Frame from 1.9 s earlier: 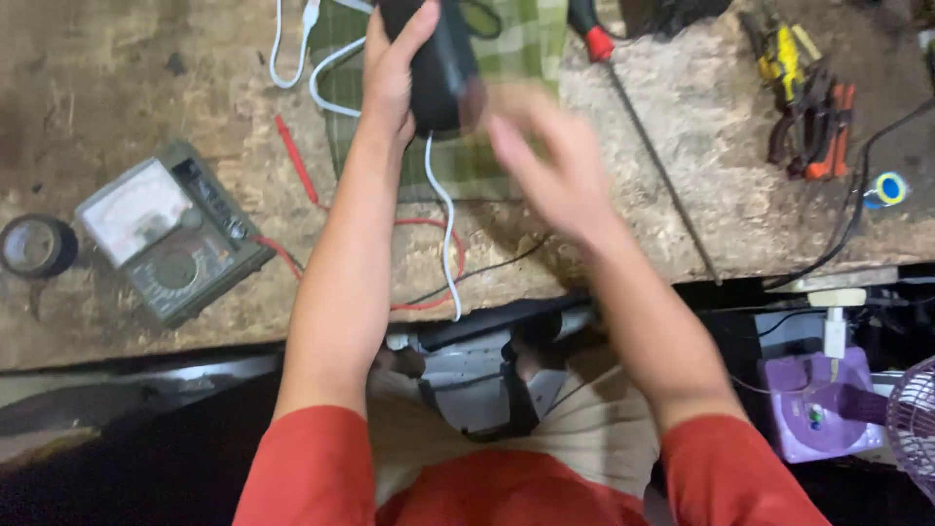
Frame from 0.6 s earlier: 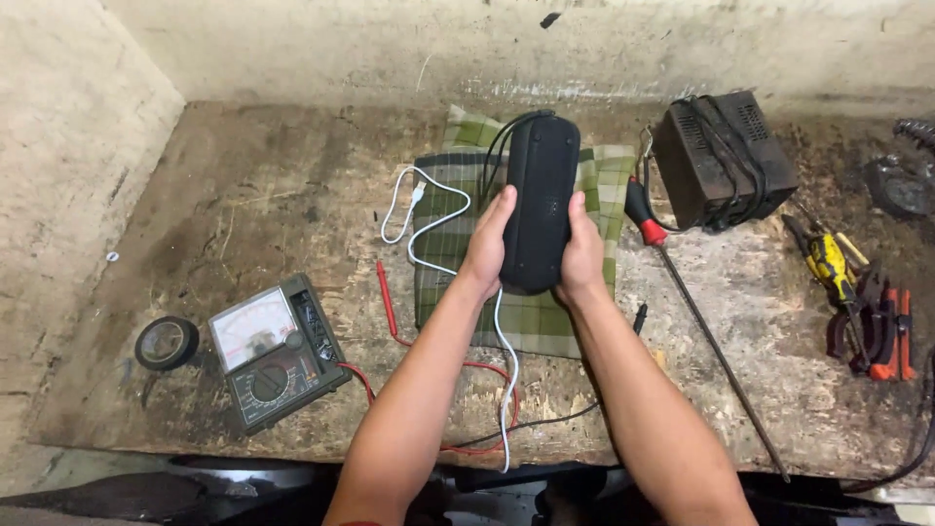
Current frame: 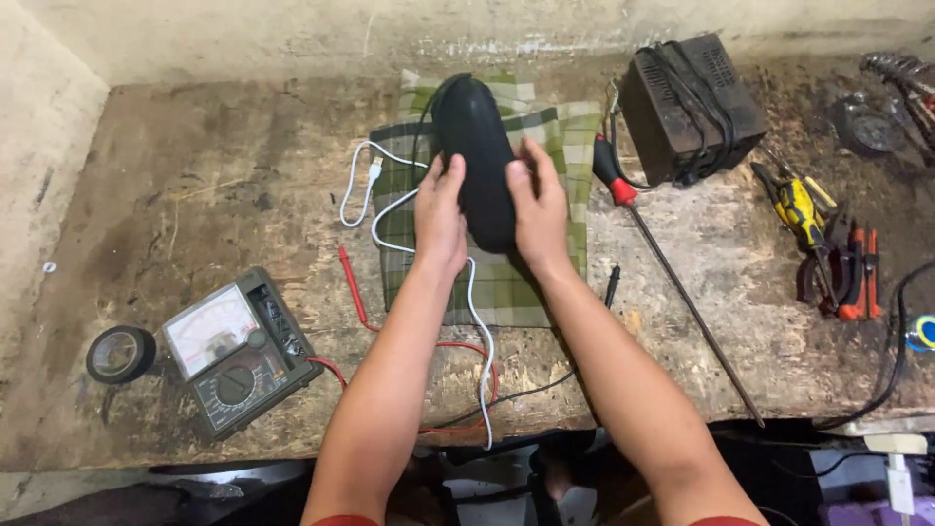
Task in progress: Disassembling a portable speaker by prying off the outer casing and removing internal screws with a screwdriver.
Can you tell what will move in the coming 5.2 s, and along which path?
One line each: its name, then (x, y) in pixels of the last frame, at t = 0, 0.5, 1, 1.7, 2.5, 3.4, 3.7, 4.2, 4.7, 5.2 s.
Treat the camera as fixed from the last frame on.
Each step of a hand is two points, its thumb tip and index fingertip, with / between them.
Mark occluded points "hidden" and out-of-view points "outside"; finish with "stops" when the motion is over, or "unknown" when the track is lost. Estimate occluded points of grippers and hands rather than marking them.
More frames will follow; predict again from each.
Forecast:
black portable speaker: (476, 161) (487, 161) (497, 171) (466, 171) (422, 129) (422, 135) (427, 134) (413, 112) (409, 107) (414, 99)
small yellow-handled screwdriver: hidden hidden hidden hidden (496, 188) (489, 214) (489, 216) (458, 162) (454, 142) (454, 135)
left hand: (461, 156)/(448, 150) (463, 149)/(465, 131) (472, 162)/(482, 145) (428, 153)/(471, 148) (372, 89)/(417, 101) (397, 114)/(411, 112) (408, 114)/(407, 121) (419, 104)/(390, 99) (426, 100)/(385, 98) (438, 109)/(388, 103)
right hand: (514, 162)/(524, 139) (528, 156)/(517, 140) (753, 185)/(751, 162) (825, 178)/(843, 165) (511, 216)/(497, 191) (507, 226)/(485, 203) (505, 245)/(491, 211) (470, 181)/(453, 148) (455, 160)/(445, 134) (448, 146)/(445, 113)

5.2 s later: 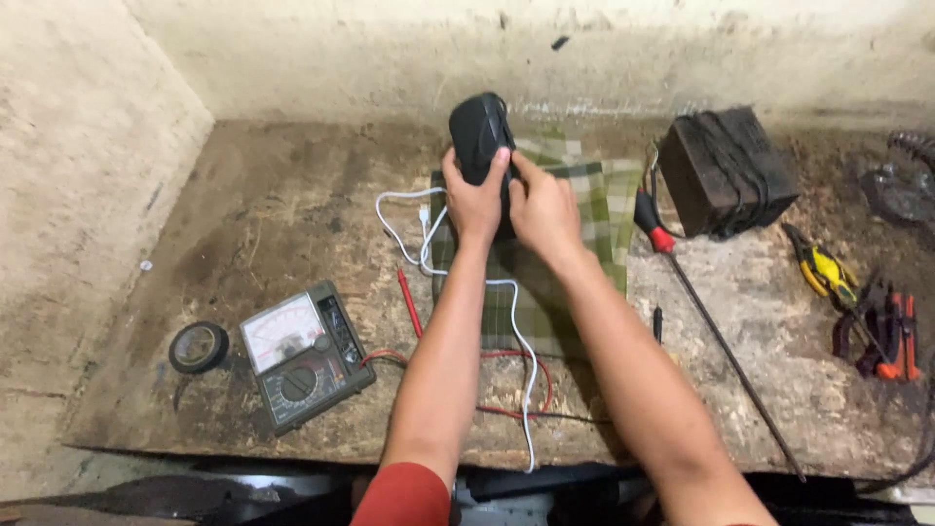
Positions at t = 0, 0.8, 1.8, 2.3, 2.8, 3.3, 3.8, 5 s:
black portable speaker: (481, 143) (470, 149) (496, 160) (502, 165) (496, 177) (502, 181) (509, 175) (520, 178)
small yellow-handled screwdriver: (516, 174) (518, 164) (534, 167) (539, 173) (530, 180) (521, 179) (530, 176) (536, 170)
left hand: (502, 152)/(457, 145) (501, 149)/(451, 149) (491, 144)/(456, 133) (494, 153)/(462, 130) (471, 144)/(465, 141) (488, 151)/(480, 141) (511, 166)/(482, 135) (521, 172)/(491, 134)
right hand: (512, 182)/(510, 155) (512, 175)/(509, 162) (539, 176)/(529, 161) (543, 187)/(538, 172) (535, 193)/(524, 173) (534, 192)/(525, 177) (537, 184)/(532, 175) (542, 175)/(546, 177)

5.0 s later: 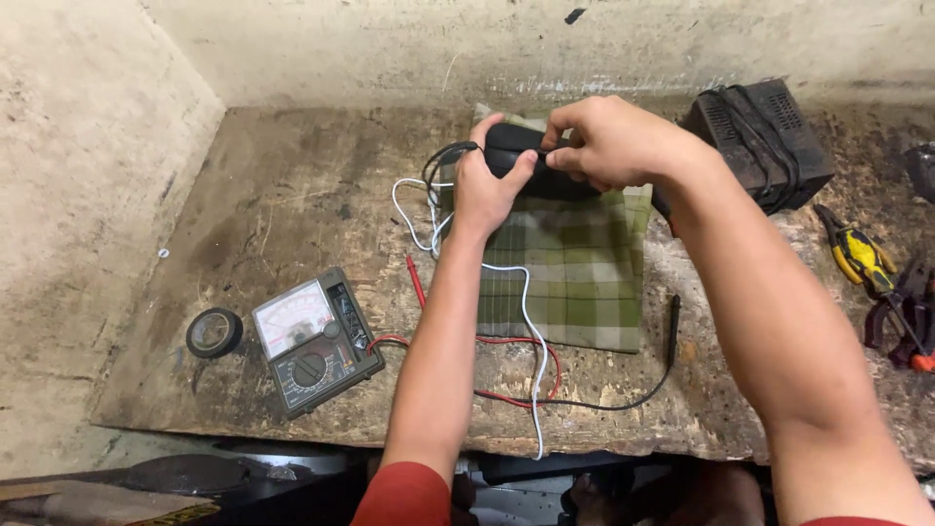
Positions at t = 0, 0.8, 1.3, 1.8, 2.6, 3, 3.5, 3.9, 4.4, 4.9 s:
black portable speaker: (532, 161) (526, 166) (546, 171) (524, 159) (538, 161) (496, 152) (512, 142) (514, 135) (505, 133) (509, 145)
small yellow-handled screwdriver: (546, 152) (544, 161) (556, 154) (547, 160) (608, 141) (617, 191) stops
black speaker front grille with logo: hidden hidden hidden hidden hidden hidden hidden (538, 113) (546, 105) (559, 119)
left hand: (532, 155)/(501, 115) (531, 148)/(505, 119) (548, 159)/(510, 117) (551, 166)/(497, 112) (536, 154)/(491, 109) (488, 125)/(432, 102) (514, 122)/(492, 128) (539, 126)/(496, 120) (533, 132)/(484, 112) (531, 132)/(494, 120)
right hand: (553, 157)/(557, 160) (554, 174)/(550, 159) (563, 163)/(556, 155) (544, 175)/(547, 166) (600, 163)/(596, 140) (503, 150)/(516, 117) (523, 128)/(543, 119) (532, 145)/(551, 129) (538, 143)/(557, 125) (539, 145)/(567, 124)

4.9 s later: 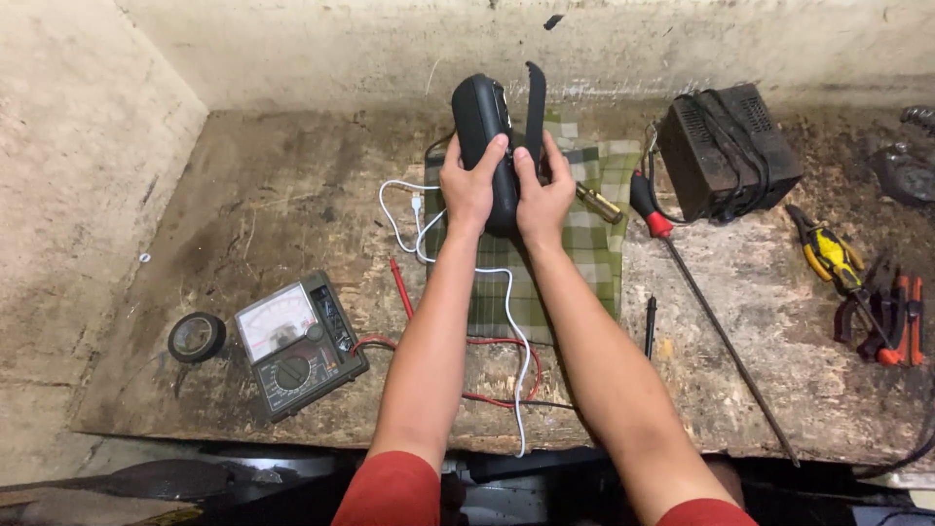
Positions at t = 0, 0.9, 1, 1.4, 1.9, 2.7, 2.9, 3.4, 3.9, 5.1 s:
black portable speaker: (486, 149) (442, 147) (440, 144) (448, 151) (466, 159) (482, 170) (484, 171) (488, 167) (492, 171) (493, 148)
small yellow-handled screwdriver: (592, 199) (568, 180) (572, 174) (504, 189) (509, 192) (519, 207) (523, 210) (531, 204) (526, 214) (588, 187)
black speaker front grille with logo: (535, 124) (448, 133) (445, 131) (453, 139) (472, 147) (495, 157) (495, 157) (496, 153) (500, 157) (660, 258)
left hand: (508, 137)/(472, 125) (416, 132)/(475, 124) (414, 133)/(474, 121) (423, 139)/(478, 138) (445, 139)/(497, 151) (466, 143)/(508, 165) (470, 143)/(505, 163) (472, 143)/(499, 154) (477, 145)/(501, 154) (471, 125)/(483, 125)
right hand: (516, 149)/(543, 129) (575, 190)/(571, 181) (585, 181)/(577, 177) (513, 194)/(505, 188) (519, 196)/(512, 198) (527, 216)/(530, 221) (527, 219)/(528, 232) (535, 219)/(535, 227) (530, 225)/(536, 237) (488, 218)/(536, 149)

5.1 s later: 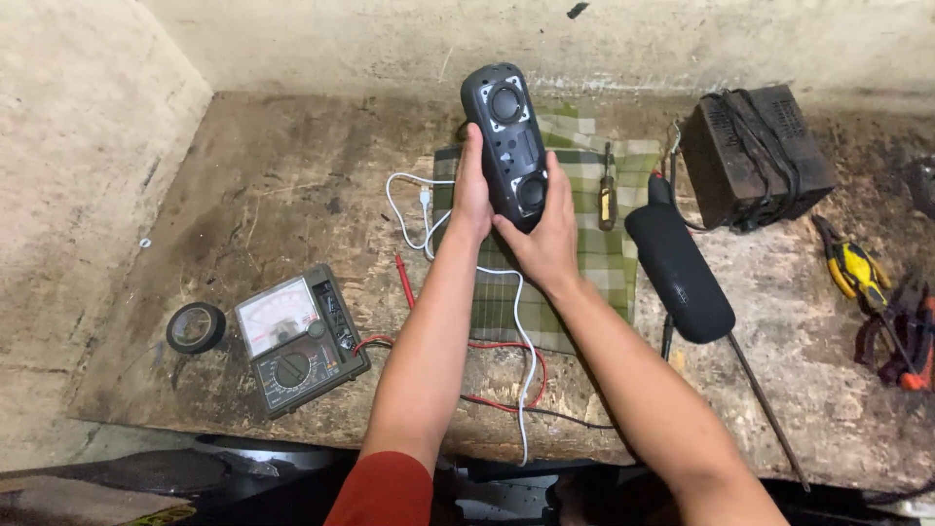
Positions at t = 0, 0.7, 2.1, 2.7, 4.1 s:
black portable speaker: (507, 146) (508, 157) (505, 154) (455, 142) (448, 147)
small yellow-handled screwdriver: (606, 193) (606, 193) (598, 178) (527, 203) (513, 210)
black notched speaker rear cover: hidden (521, 151) (518, 149) (466, 133) (459, 136)
left hand: (484, 122)/(497, 121) (468, 121)/(523, 132) (483, 126)/(516, 130) (415, 122)/(462, 109) (441, 128)/(422, 123)
right hand: (498, 219)/(552, 150) (560, 189)/(536, 203) (603, 196)/(612, 176) (545, 222)/(531, 198) (517, 238)/(520, 212)

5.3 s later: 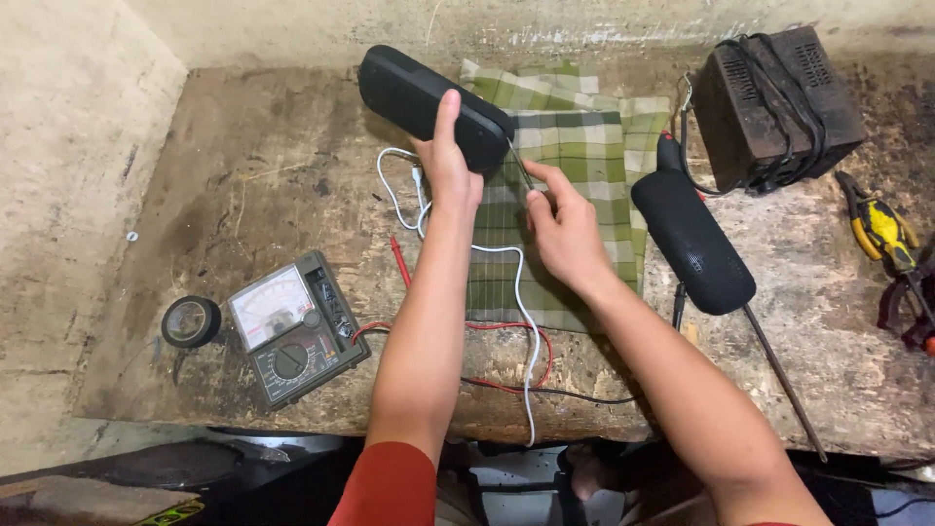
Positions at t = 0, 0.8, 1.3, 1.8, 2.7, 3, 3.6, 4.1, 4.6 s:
black portable speaker: (435, 108) (437, 108) (482, 107) (488, 104) (473, 110) (506, 134) (499, 118) (531, 131) (471, 114)
small yellow-handled screwdriver: (527, 178) (524, 171) (639, 146) (599, 193) (599, 193) (599, 193) (599, 193) (597, 166) (556, 168)
black speaker front grille with logo: (692, 243) (692, 243) (692, 243) (671, 214) (574, 59) (429, 23) (360, 155) stops
black notched speaker rear cover: (446, 88) (449, 85) (616, 73) (616, 73) (554, 66) (440, 43) (325, 176) stops
left hand: (453, 98)/(427, 98) (465, 99)/(416, 102) (515, 103)/(487, 88) (444, 91)/(516, 76) (435, 90)/(491, 83) (477, 100)/(499, 103) (463, 97)/(509, 90) (503, 93)/(531, 108) (435, 101)/(486, 88)
right hand: (532, 195)/(521, 165) (527, 186)/(523, 164) (627, 157)/(627, 142) (651, 217)/(692, 181) (592, 74)/(600, 40) (395, 59)/(369, 15) (511, 172)/(532, 124) (582, 182)/(597, 165) (567, 190)/(563, 162)

